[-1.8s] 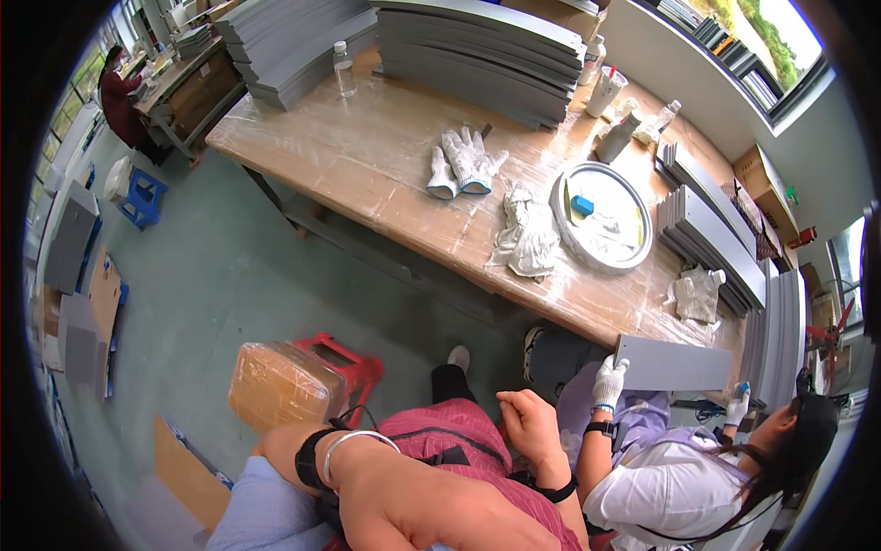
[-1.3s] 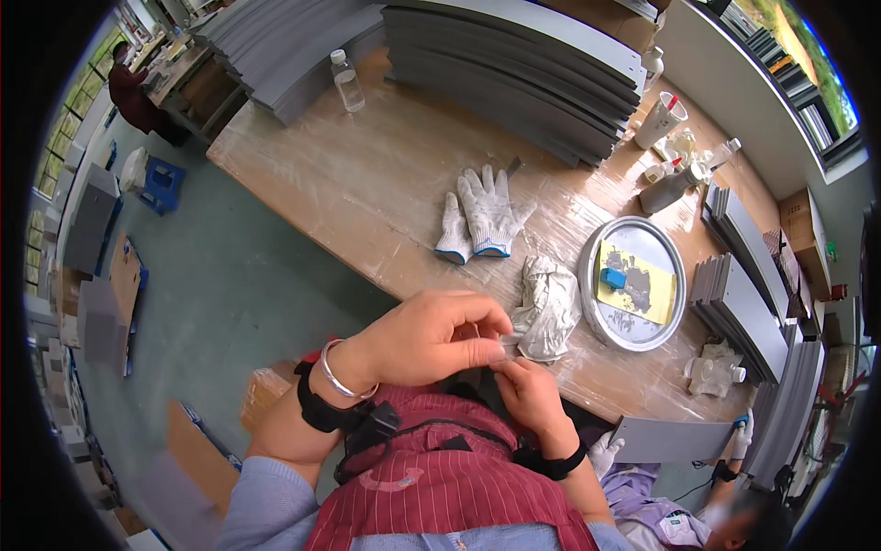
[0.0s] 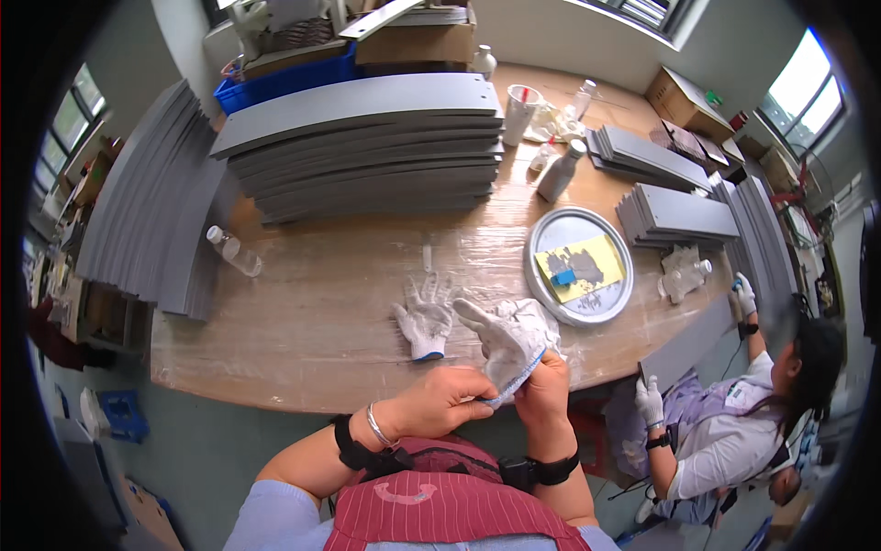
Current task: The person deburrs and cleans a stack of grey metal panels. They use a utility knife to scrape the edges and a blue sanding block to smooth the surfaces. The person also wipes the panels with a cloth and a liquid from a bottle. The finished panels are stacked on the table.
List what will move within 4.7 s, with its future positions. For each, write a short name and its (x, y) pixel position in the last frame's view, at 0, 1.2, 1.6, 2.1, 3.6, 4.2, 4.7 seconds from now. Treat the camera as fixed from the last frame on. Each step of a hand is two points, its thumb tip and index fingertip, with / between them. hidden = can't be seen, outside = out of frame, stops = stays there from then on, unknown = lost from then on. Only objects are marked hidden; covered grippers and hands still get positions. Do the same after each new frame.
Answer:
white knit glove with blue cuff: (504, 344) (553, 398) hidden hidden hidden hidden hidden
left hand: (488, 412)/(490, 400) (535, 493)/(536, 481) (365, 419)/(367, 421) (327, 523)/(330, 530) (341, 546)/outside (341, 549)/outside (341, 533)/(345, 540)
right hand: (513, 348)/(503, 341) (592, 393)/(609, 344) (608, 433)/(593, 404) (611, 438)/(596, 418) (593, 418)/(575, 402) (590, 419)/(573, 403) (581, 418)/(567, 402)

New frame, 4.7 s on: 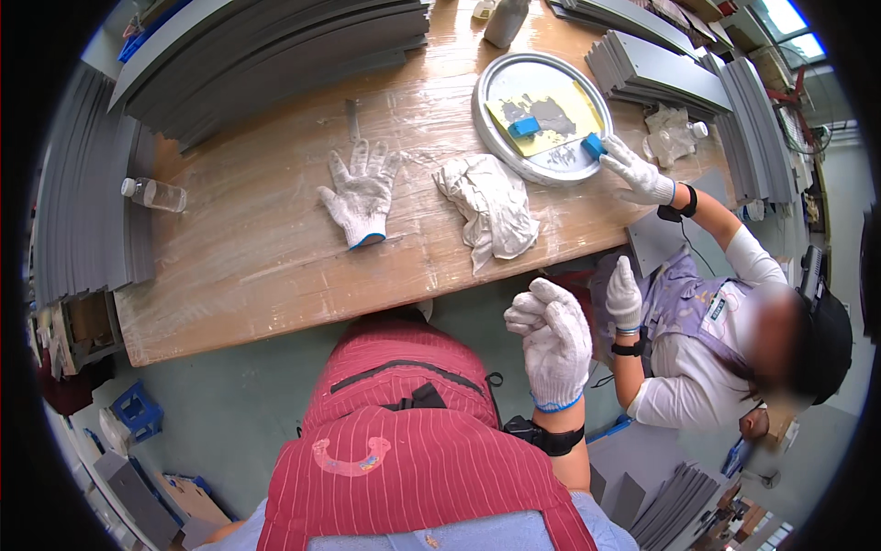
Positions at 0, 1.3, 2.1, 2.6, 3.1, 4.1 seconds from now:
white knit glove with blue cuff: (361, 194) (361, 194) (368, 187) (211, 197) (212, 152) hidden
left hand: (327, 454)/(335, 458) (320, 413)/(327, 419) (231, 273)/(244, 260) (215, 189)/(212, 178) (195, 161)/(204, 158) (92, 104)/(91, 97)
right hand: (558, 308)/(539, 285) (552, 304)/(536, 284) (387, 256)/(380, 222) (232, 188)/(236, 196) (198, 209)/(207, 206) outside

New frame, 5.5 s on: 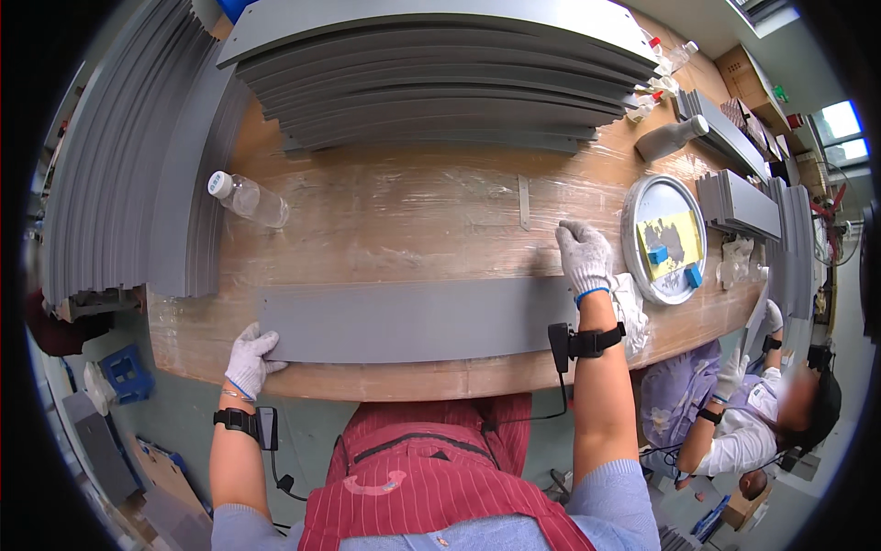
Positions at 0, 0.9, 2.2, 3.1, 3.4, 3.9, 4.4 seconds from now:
grey metal panel: (420, 321) (400, 302) (433, 295) (431, 315) (434, 314) stops
utility knife blade: (523, 201) (375, 267) hidden hidden hidden hidden hidden
left hand: (272, 334)/(272, 321) (291, 347)/(288, 314) (298, 350)/(291, 314) (281, 347)/(275, 317) stops
right hand: (561, 229)/(564, 225) (411, 275)/(399, 252) (292, 314)/(276, 295) (282, 322)/(278, 301) stops

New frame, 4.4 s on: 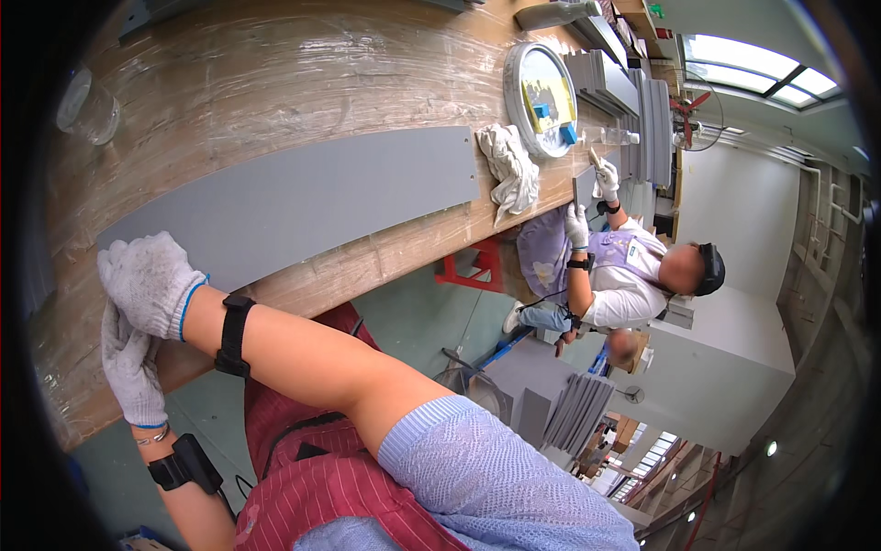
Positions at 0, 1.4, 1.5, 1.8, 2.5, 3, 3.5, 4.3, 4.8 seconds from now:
grey metal panel: (314, 197) (314, 197) (314, 197) (313, 196) (301, 202) (290, 206) (244, 220) (252, 221) (271, 217)
utility knife blade: hidden hidden hidden hidden hidden hidden (296, 195) (280, 245) (448, 198)
right hand: (125, 291)/(123, 270) (124, 292)/(122, 269) (124, 292)/(122, 268) (124, 293)/(121, 269) (124, 294)/(121, 270) (124, 292)/(122, 272) (302, 210)/(293, 188) (296, 257)/(283, 234) (436, 208)/(444, 194)

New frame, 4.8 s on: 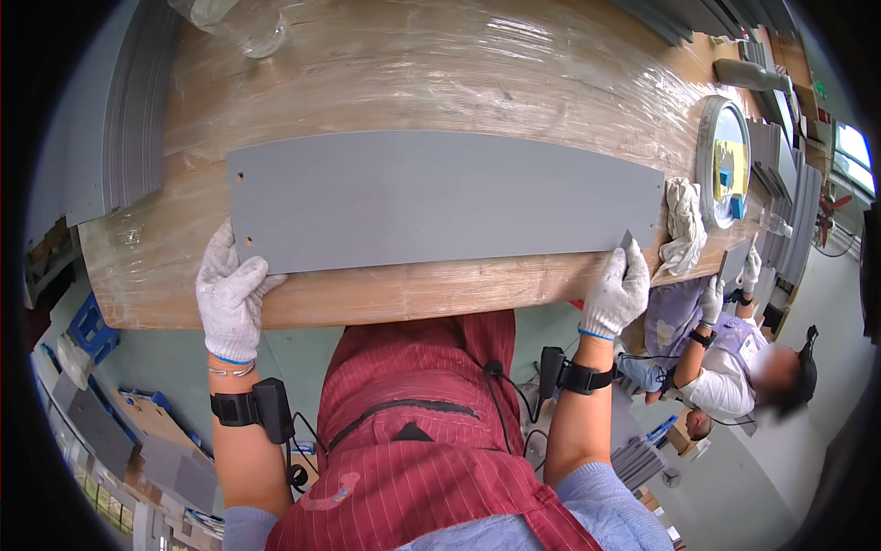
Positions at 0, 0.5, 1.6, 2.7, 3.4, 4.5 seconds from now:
grey metal panel: (447, 196) (454, 196) (467, 192) (453, 195) (427, 190) (373, 205)
utility knife blade: (626, 241) (558, 227) (620, 224) (652, 230) (398, 253) (353, 276)
left hand: (259, 260)/(244, 212) (250, 260)/(236, 210) (230, 249)/(226, 216) (211, 251)/(209, 221) (223, 238)/(245, 208) (220, 237)/(257, 203)
right hand: (612, 247)/(623, 235) (552, 243)/(566, 226) (621, 239)/(632, 229) (650, 237)/(659, 229) (433, 279)/(415, 256) (372, 287)/(350, 271)

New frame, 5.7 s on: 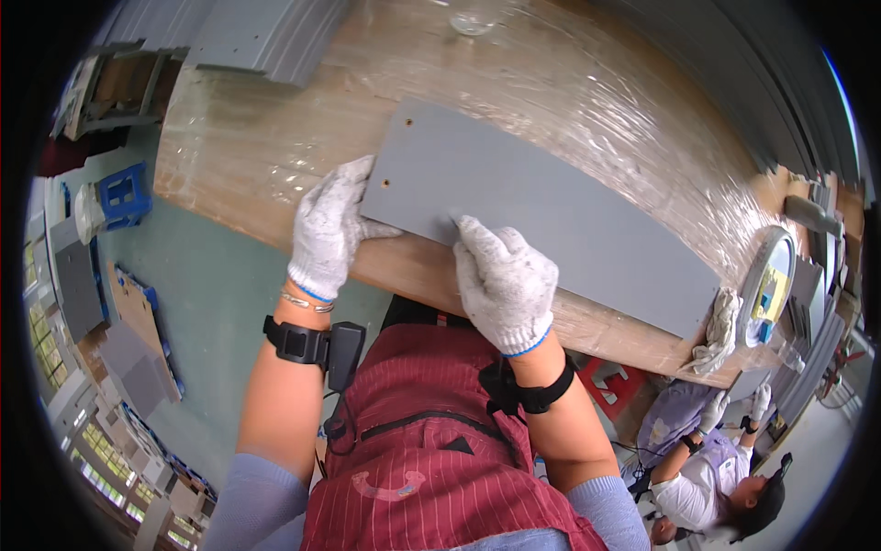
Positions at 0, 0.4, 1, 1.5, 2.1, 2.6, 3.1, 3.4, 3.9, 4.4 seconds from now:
grey metal panel: (551, 218) (564, 234) (558, 237) (551, 230) (559, 230) (568, 239) (556, 234) (567, 233) stops
utility knife blade: (456, 220) (493, 196) (744, 246) stops
white cloth: (717, 332) (717, 332) (717, 332) (714, 307) (308, 181) (392, 153) (710, 326) (711, 268) (712, 263) (711, 261)
clear plastic bottle with white cap: (475, 14) (475, 14) (475, 14) (475, 14) (475, 14) (475, 14) (475, 14) (475, 14) (454, 17) (471, 276)
left hand: (342, 168)/(377, 158) (341, 174)/(358, 156) (326, 165)/(328, 152) (347, 177)/(353, 159) (375, 210)/(386, 178) (389, 225)/(395, 199) (387, 210)/(388, 160) (412, 98)/(370, 44) (485, 17)/(487, 6) (456, 239)/(508, 242)
right hand: (466, 248)/(463, 225) (508, 231)/(516, 205) (751, 289)/(757, 283) (712, 320)/(717, 308) (329, 212)/(333, 186) (387, 200)/(396, 173) (709, 317)/(717, 315) (690, 274)/(710, 259) (699, 277)/(716, 255) (698, 276)/(710, 255)

